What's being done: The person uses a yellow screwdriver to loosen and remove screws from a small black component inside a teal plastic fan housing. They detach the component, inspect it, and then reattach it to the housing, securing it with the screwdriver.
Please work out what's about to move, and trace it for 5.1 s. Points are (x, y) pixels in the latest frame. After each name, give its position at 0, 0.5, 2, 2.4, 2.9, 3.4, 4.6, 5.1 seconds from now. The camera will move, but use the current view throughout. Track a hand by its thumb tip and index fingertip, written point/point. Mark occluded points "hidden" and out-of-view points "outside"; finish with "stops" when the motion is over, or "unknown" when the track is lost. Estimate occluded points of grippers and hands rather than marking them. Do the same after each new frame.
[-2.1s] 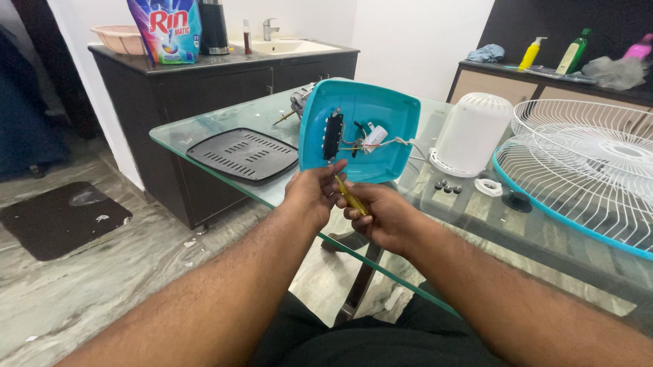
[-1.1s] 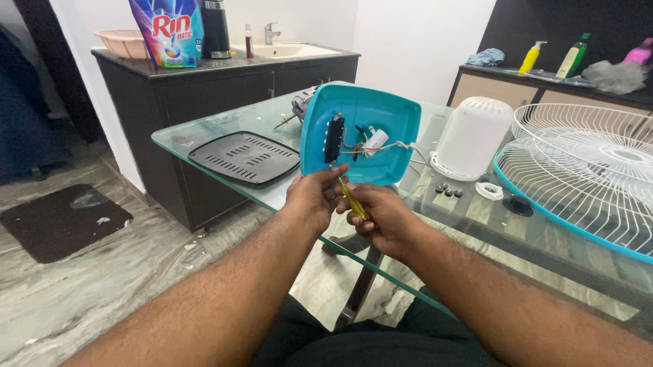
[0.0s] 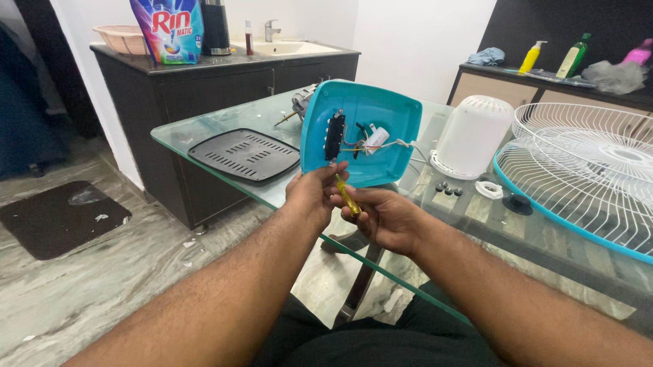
right hand: (350, 185)/(336, 194) (351, 188)/(339, 196) (355, 178)/(339, 195) (350, 179)/(350, 192) (353, 177)/(348, 192) (347, 182)/(335, 195) (350, 188)/(330, 199) (354, 186)/(336, 198)

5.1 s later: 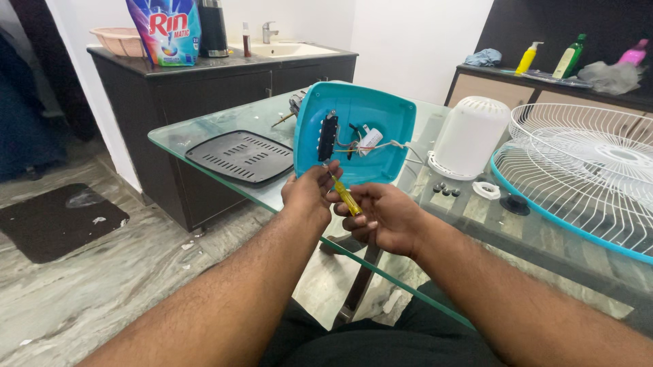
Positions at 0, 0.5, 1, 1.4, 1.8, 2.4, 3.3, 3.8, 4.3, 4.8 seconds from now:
yellow screwdriver: (343, 193) (344, 191) (344, 191) (344, 190) (352, 189) (357, 155) (353, 156) (460, 169) (471, 178) (472, 160)
right hand: (353, 187)/(335, 199) (350, 186)/(328, 196) (350, 184)/(332, 196) (351, 186)/(340, 196) (351, 185)/(345, 192) (340, 169)/(339, 156) (343, 169)/(346, 168) (448, 181)/(457, 182) (461, 191)/(468, 193) (455, 165)/(455, 171)

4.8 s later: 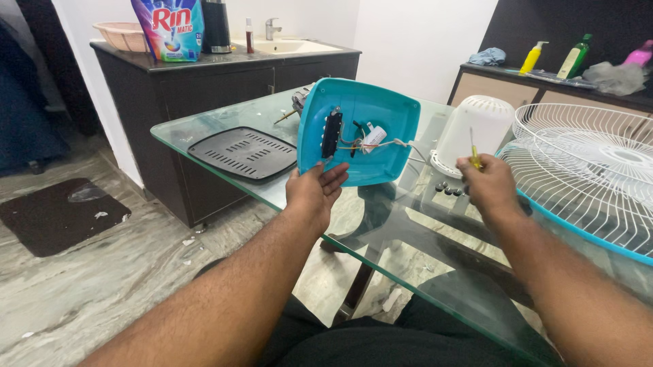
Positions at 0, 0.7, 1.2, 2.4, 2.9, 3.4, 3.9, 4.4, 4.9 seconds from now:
yellow screwdriver: (475, 157) (359, 161) (356, 174) (357, 179) (367, 171) (360, 147) (361, 145) (361, 141) (363, 134)
left hand: (317, 164)/(319, 161) (331, 162)/(311, 153) (324, 157)/(297, 147) (342, 129)/(349, 77) (342, 137)/(343, 84) (345, 132)/(343, 82) (344, 124)/(345, 83) (344, 121)/(345, 82) (337, 121)/(343, 82)
right hand: (458, 162)/(458, 169) (357, 173)/(353, 168) (353, 184)/(355, 182) (354, 187)/(361, 184) (369, 178)/(358, 183) (364, 135)/(343, 152) (365, 135)/(343, 151) (369, 132)/(348, 146) (371, 124)/(348, 140)

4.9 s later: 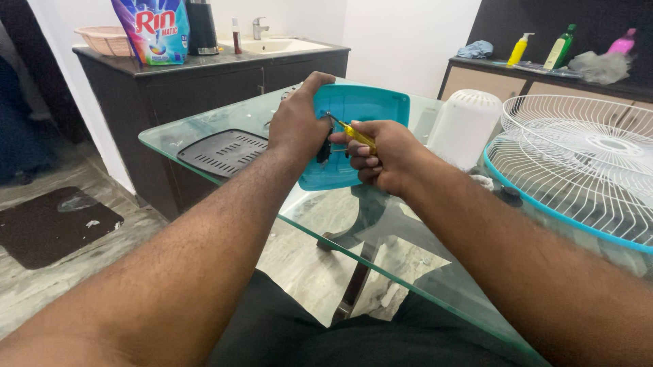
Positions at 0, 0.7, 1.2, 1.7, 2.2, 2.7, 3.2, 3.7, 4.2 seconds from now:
yellow screwdriver: (352, 133) (353, 121) (359, 120) (360, 122) (355, 122) (361, 124) (362, 126) (353, 120) (354, 122)
right hand: (359, 122)/(337, 139) (349, 127)/(355, 117) (342, 100)/(352, 116) (344, 114)/(362, 126) (340, 122)/(356, 119) (344, 115)/(364, 129) (338, 119)/(364, 130) (339, 120)/(357, 113) (342, 124)/(359, 120)

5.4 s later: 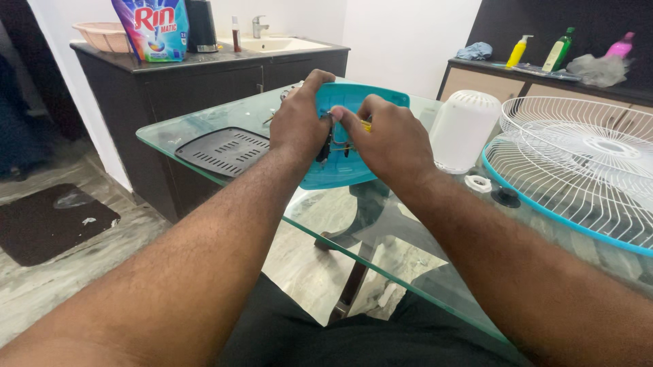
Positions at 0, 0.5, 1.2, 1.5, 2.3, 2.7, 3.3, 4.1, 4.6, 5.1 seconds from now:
yellow screwdriver: (364, 125) (365, 123) (357, 122) (360, 123) (357, 110) (344, 99) (340, 96) (354, 112) (464, 161) (470, 176)
right hand: (341, 121)/(363, 126) (339, 118)/(359, 120) (350, 109)/(355, 114) (353, 125)/(353, 120) (360, 117)/(355, 109) (324, 108)/(333, 113) (331, 110)/(336, 111) (344, 121)/(351, 117) (455, 173)/(457, 170) (464, 190)/(468, 189)

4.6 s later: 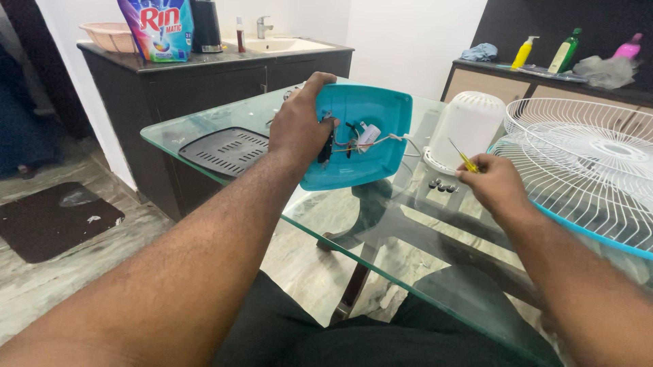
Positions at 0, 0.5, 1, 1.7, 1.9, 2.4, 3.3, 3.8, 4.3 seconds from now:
yellow screwdriver: (467, 162) (474, 178) (473, 181) (472, 183) (488, 171) (494, 175) (471, 184) stops
right hand: (458, 175)/(461, 172) (468, 192)/(472, 191) (466, 198)/(467, 193) (465, 198)/(474, 192) (476, 183)/(484, 189) (480, 189)/(492, 186) (469, 198)/(482, 195) (471, 196)/(474, 184) (468, 196)/(471, 183)

